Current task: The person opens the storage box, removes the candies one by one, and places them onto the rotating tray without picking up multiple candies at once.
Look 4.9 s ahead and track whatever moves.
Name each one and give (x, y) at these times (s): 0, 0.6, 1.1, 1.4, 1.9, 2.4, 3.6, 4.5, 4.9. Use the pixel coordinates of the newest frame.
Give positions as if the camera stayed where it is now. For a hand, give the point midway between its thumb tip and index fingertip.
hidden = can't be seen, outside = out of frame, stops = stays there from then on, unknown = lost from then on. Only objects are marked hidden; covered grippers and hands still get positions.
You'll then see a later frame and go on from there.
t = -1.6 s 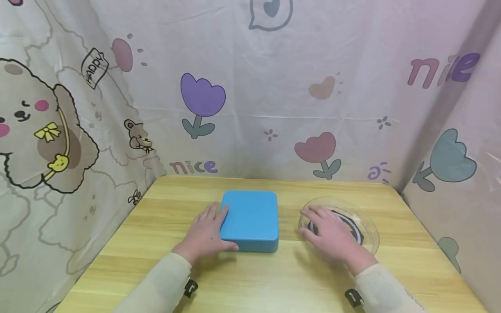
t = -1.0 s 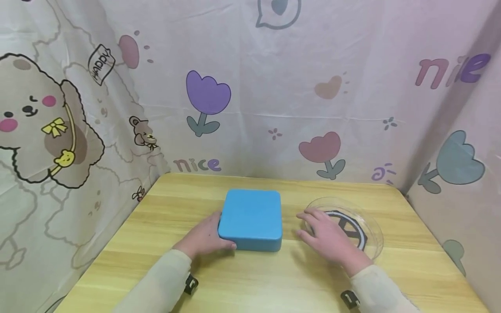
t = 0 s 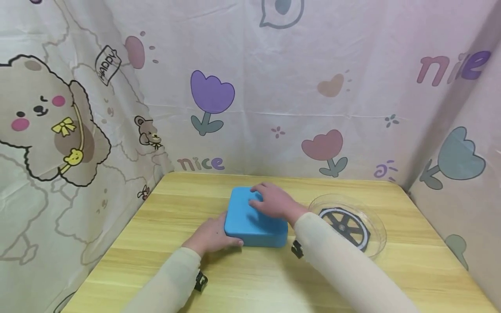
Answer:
right hand: (245, 197) (231, 191) (230, 193) (230, 196) (231, 193) (233, 191) (230, 192) (231, 188) (235, 189)

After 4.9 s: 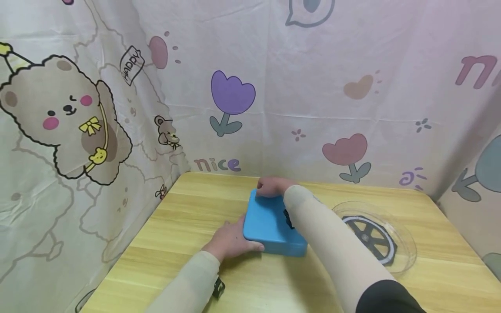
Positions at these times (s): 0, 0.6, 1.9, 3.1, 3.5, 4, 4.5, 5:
blue square box lid: (276, 217) (277, 216) (278, 217) (279, 214) (275, 213) (260, 210) (233, 209) (219, 209)
left hand: (252, 231) (250, 231) (245, 212) (245, 210) (241, 208) (227, 205) (204, 205) (190, 203)
right hand: (253, 192) (284, 191) (297, 220) (301, 215) (298, 214) (282, 210) (251, 213) (225, 214)

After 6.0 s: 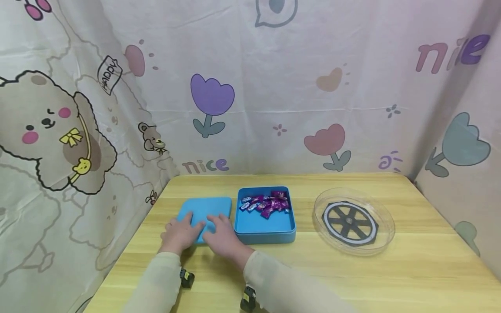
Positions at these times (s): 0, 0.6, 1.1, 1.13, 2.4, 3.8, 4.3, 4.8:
purple wrapped candy: (267, 212) (267, 212) (267, 212) (267, 212) (267, 212) (268, 217) (265, 212) (277, 207)
left hand: (190, 218) (191, 221) (199, 218) (201, 217) (232, 214) stops
right hand: (200, 227) (201, 233) (203, 225) (204, 223) (260, 210) (262, 220) (258, 218) (270, 214)

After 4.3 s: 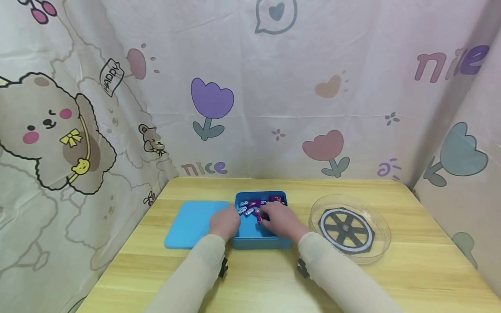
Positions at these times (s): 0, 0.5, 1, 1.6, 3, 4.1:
purple wrapped candy: (261, 217) (273, 212) (321, 217) (330, 222) (334, 228) (334, 228)
right hand: (255, 222) (266, 218) (315, 222) (325, 227) (272, 211) (253, 214)

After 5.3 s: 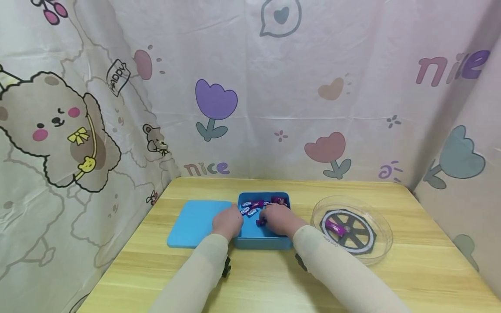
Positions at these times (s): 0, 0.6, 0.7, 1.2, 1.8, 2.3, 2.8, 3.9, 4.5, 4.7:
purple wrapped candy: (261, 221) (262, 224) (263, 224) (267, 214) (286, 210) (308, 209) (321, 211) hidden hidden hidden
right hand: (257, 223) (258, 225) (258, 225) (263, 219) (284, 212) (304, 214) (320, 217) (314, 212) (287, 208) (279, 207)

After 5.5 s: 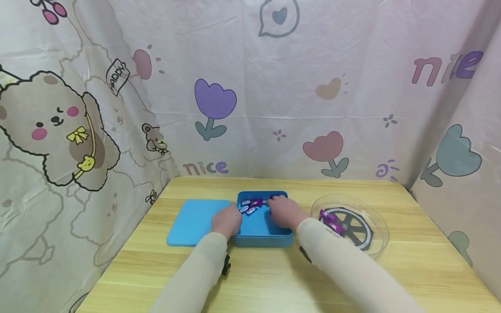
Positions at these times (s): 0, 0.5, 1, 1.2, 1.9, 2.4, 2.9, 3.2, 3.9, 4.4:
purple wrapped candy: hidden hidden hidden (270, 219) (268, 218) (270, 214) (288, 208) (304, 207) (335, 213) (341, 220)
right hand: (263, 212) (262, 215) (263, 219) (263, 221) (261, 222) (259, 217) (280, 207) (294, 206) (330, 212) (337, 221)

